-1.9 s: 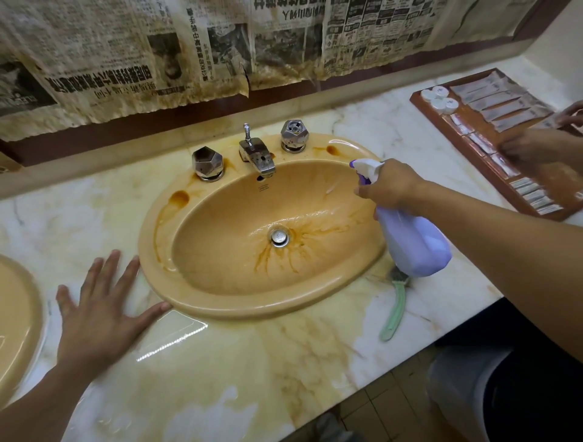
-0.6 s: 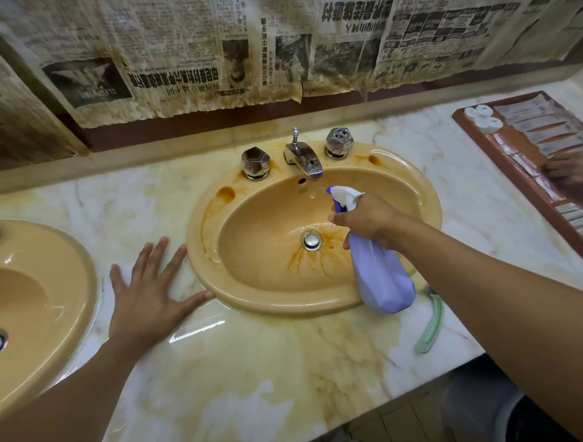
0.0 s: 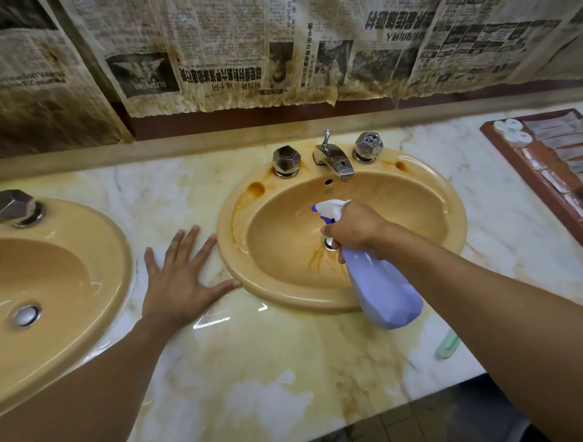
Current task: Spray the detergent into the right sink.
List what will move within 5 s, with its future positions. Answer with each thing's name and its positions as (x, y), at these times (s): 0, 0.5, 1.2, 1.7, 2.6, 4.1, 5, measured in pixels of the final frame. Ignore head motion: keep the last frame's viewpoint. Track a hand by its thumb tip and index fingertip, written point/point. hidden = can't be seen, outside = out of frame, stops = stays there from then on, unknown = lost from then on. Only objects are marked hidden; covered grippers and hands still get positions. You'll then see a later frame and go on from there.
purple spray bottle: (375, 281) (358, 296) (338, 280) (376, 261) (411, 232) (349, 230) (339, 216)
right hand: (328, 229)/(325, 211) (302, 248)/(289, 225) (292, 228)/(299, 216) (325, 217)/(333, 208) (371, 182)/(374, 182) (323, 185)/(321, 184) (310, 171)/(307, 171)

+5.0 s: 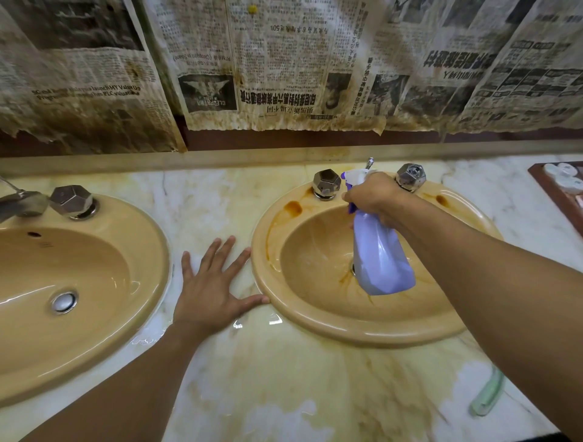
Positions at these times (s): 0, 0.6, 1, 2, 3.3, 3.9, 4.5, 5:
purple spray bottle: (378, 246) (374, 258) (365, 293) (340, 384) outside outside (519, 417) (555, 368)
left hand: (268, 293)/(247, 244) (268, 293)/(247, 245) (267, 293)/(247, 244) (247, 348)/(230, 297) (304, 354)/(260, 311) (303, 349)/(263, 309) (305, 347)/(264, 308) (303, 343)/(264, 308)
right hand: (353, 198)/(350, 197) (345, 210)/(341, 206) (332, 240)/(326, 230) (307, 321)/(285, 293) (430, 406)/(430, 399) (500, 381)/(493, 361) (542, 353)/(531, 328) (549, 310)/(539, 286)

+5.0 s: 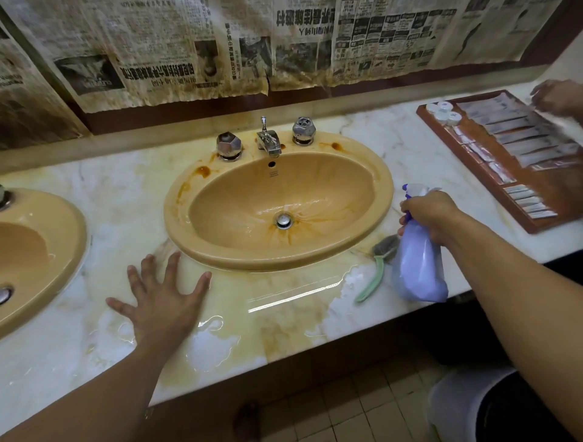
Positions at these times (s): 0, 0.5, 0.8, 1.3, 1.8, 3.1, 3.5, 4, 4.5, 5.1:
purple spray bottle: (418, 255) (421, 218) (418, 200) (418, 194) (395, 178) (369, 173) (368, 171) (360, 165) (354, 155) (347, 170)
left hand: (206, 273)/(175, 255) (206, 272)/(173, 250) (206, 269)/(175, 252) (181, 252)/(166, 245) (178, 250)/(163, 234) stops
right hand: (407, 209)/(401, 194) (398, 182)/(397, 180) (383, 171)/(387, 176) (388, 166)/(388, 170) (362, 152)/(365, 157) (337, 144)/(341, 145) (333, 139)/(335, 141) (331, 136)/(332, 136) (326, 122)/(324, 124) (315, 140)/(312, 140)

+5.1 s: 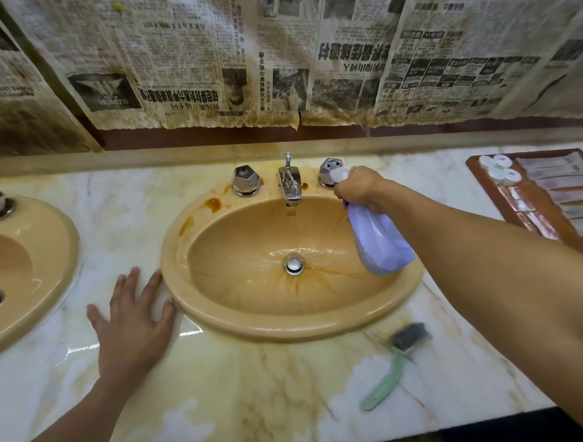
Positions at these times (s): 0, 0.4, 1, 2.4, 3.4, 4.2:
purple spray bottle: (375, 234) (370, 236) (357, 229) (276, 432) outside (441, 439)
left hand: (167, 300)/(156, 274) (167, 300)/(156, 274) (167, 300)/(156, 274) (169, 336)/(157, 290) (166, 340)/(159, 291) (162, 344)/(160, 317)
right hand: (342, 193)/(339, 193) (335, 199)/(335, 200) (325, 192)/(329, 191) (255, 335)/(263, 328) (384, 358)/(384, 319) (453, 347)/(463, 340)

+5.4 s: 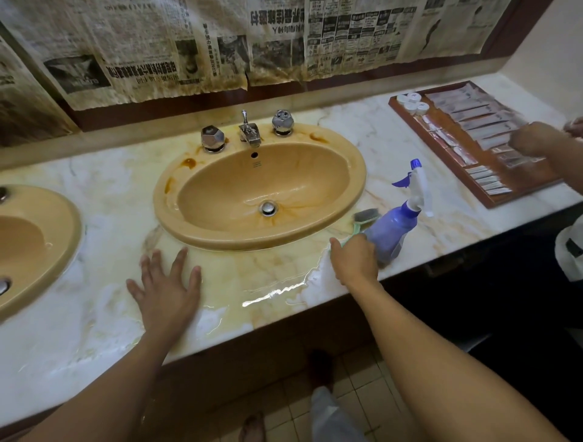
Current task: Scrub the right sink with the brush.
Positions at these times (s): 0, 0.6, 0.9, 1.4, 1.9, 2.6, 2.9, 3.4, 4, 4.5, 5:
green scrub brush: (360, 228) (309, 189) (267, 197) (250, 216) (264, 194) (264, 197) (267, 197) (282, 201) (291, 201) (296, 196) (294, 180)
left hand: (194, 269)/(181, 251) (178, 246)/(160, 232) (177, 218)/(167, 202) (175, 216)/(164, 200) (172, 213)/(163, 197) (154, 209)/(148, 200) (155, 207)/(147, 193) stops
right hand: (334, 238)/(349, 245) (322, 210)/(321, 212) (279, 202)/(282, 199) (267, 219)/(267, 221) (283, 205)/(289, 204) (284, 205)/(288, 203) (287, 207)/(292, 208) (300, 211)/(305, 211) (312, 210)/(318, 205) (310, 203)/(314, 202) (311, 188)/(314, 187)

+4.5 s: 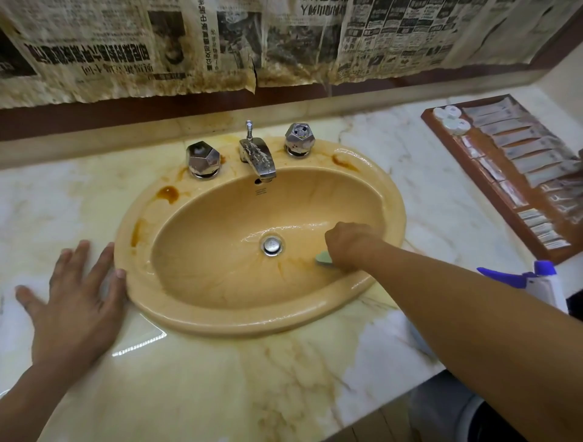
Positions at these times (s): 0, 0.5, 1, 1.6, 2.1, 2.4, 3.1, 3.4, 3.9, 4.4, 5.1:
green scrub brush: (325, 259) (320, 230) (305, 233) (265, 248) (325, 257) (331, 266) (357, 236) (350, 240) (332, 256) (352, 246) (363, 211)
right hand: (334, 254)/(337, 250) (332, 229)/(333, 224) (320, 235)/(320, 230) (281, 252)/(276, 244) (336, 256)/(344, 248) (349, 262)/(357, 254) (366, 239)/(360, 228) (354, 232)/(351, 227) (349, 252)/(344, 249) (366, 237)/(361, 233) (369, 201)/(365, 198)

